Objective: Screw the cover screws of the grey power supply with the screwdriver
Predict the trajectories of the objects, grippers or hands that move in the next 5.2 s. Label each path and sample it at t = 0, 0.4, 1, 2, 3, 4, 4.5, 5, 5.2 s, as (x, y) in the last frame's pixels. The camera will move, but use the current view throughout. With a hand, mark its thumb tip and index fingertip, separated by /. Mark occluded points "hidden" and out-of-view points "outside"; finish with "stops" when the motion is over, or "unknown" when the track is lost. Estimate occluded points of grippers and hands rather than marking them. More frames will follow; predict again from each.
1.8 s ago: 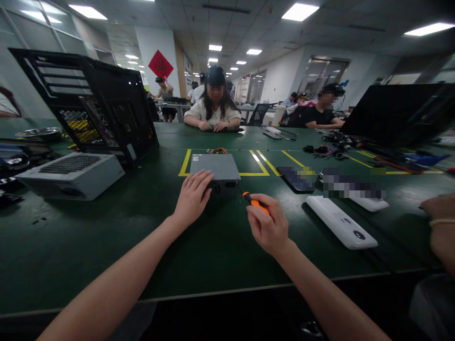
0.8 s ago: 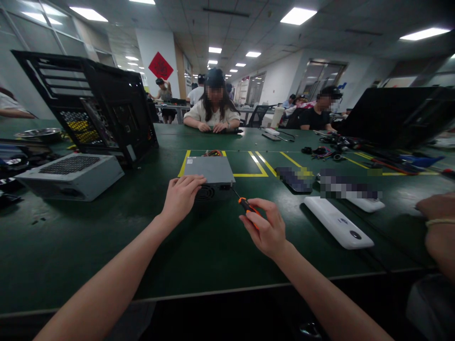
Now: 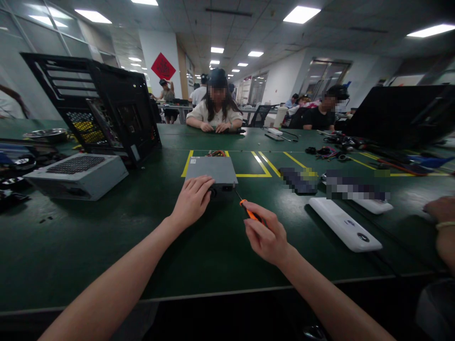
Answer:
right hand: (248, 224)/(244, 223) (251, 221)/(248, 218) (251, 222)/(245, 221) (251, 221)/(247, 222) (251, 220)/(249, 217) (247, 222)/(242, 222) (252, 218)/(251, 211) (251, 219)/(246, 216) (251, 219)/(248, 214)

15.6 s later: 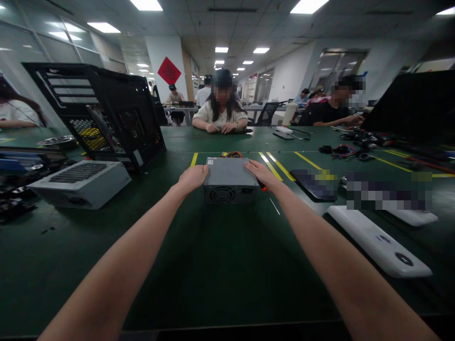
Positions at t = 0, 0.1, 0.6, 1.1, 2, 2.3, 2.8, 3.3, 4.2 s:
orange and black screwdriver: (263, 187) (263, 185) (265, 193) (273, 205) (271, 206) (278, 207) (285, 208) (276, 212) (280, 202)
left hand: (207, 166)/(205, 173) (208, 164)/(205, 171) (205, 166)/(203, 175) (239, 212)/(235, 215) (221, 198)/(230, 201) (227, 220)/(232, 218) (233, 234)/(232, 232) (227, 212)/(230, 209) (235, 225)/(236, 217)
right hand: (245, 163)/(244, 161) (245, 161)/(243, 161) (250, 162)/(251, 175) (269, 174)/(265, 179) (274, 176)/(268, 181) (290, 176)/(287, 182) (300, 176)/(295, 184) (280, 186)/(278, 188) (293, 176)/(284, 187)

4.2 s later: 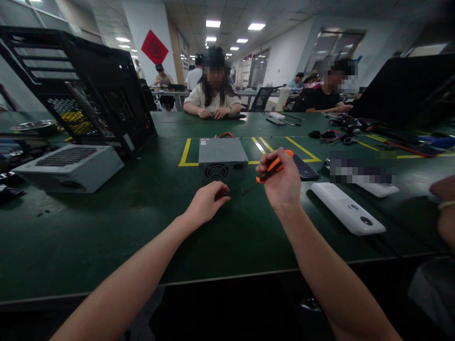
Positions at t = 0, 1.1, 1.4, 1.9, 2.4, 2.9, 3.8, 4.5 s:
orange and black screwdriver: (267, 173) (260, 185) (262, 184) (259, 184) (248, 188) (250, 186) (231, 185) (238, 204)
left hand: (229, 199)/(229, 193) (224, 189)/(228, 173) (224, 189)/(228, 173) (222, 188)/(227, 173) (218, 187)/(225, 175) (214, 176)/(220, 181) (201, 171)/(201, 167) (210, 173)/(211, 176)
right hand: (280, 149)/(272, 160) (253, 175)/(259, 177) (254, 175)/(260, 178) (245, 179)/(269, 164) (239, 188)/(243, 183) (244, 187)/(248, 181) (230, 190)/(231, 183) (234, 196)/(233, 199)

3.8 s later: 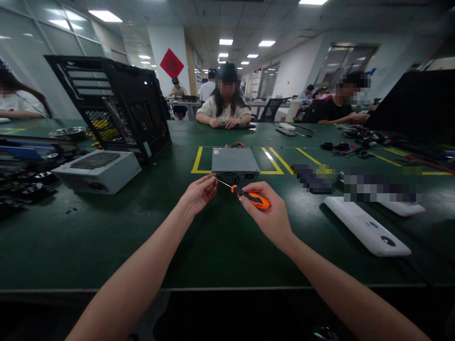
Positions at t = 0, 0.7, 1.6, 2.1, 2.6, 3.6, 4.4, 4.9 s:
orange and black screwdriver: (245, 195) (250, 214) (256, 208) (252, 208) (251, 213) stops
left hand: (214, 179)/(215, 175) (223, 181)/(223, 184) (224, 188)/(225, 185) (224, 185)/(230, 169) (220, 188)/(224, 173) (236, 200)/(242, 198) (235, 199)/(242, 198) (225, 189)/(230, 175)
right hand: (244, 199)/(245, 193) (246, 205)/(246, 208) (255, 199)/(250, 201) (252, 201)/(246, 202) (250, 204)/(244, 208) stops

